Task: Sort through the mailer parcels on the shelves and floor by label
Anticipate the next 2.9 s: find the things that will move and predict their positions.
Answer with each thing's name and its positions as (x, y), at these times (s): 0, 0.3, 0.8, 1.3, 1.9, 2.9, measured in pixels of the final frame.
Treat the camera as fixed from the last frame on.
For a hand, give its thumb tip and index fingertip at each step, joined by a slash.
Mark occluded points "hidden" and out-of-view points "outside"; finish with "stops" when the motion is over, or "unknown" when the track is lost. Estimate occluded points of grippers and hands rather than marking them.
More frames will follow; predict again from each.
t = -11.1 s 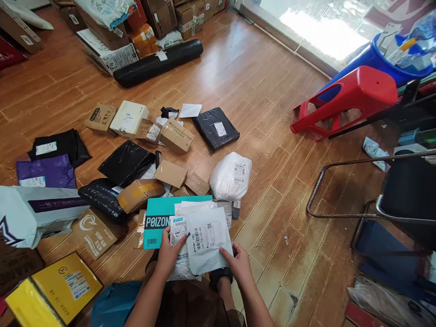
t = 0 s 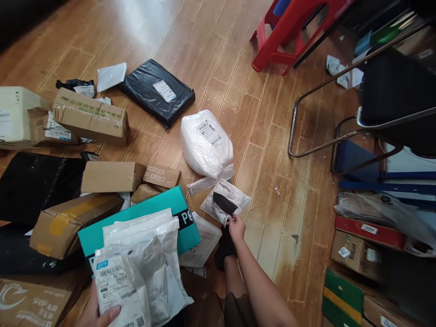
stack of white mailers: (140, 272) (140, 276) (142, 280) (131, 293) (125, 303) outside
small black poly mailer: (225, 203) (233, 209) (222, 245) (182, 260) (176, 261) (138, 250)
left hand: (116, 292)/(111, 263) (119, 285)/(111, 259) (119, 293)/(102, 270) (119, 309)/(112, 280) (116, 321)/(108, 297) outside
right hand: (228, 215)/(228, 218) (242, 218)/(244, 222) (246, 243)/(240, 232) (201, 240)/(190, 240) (189, 248)/(183, 247) (142, 283)/(154, 254)

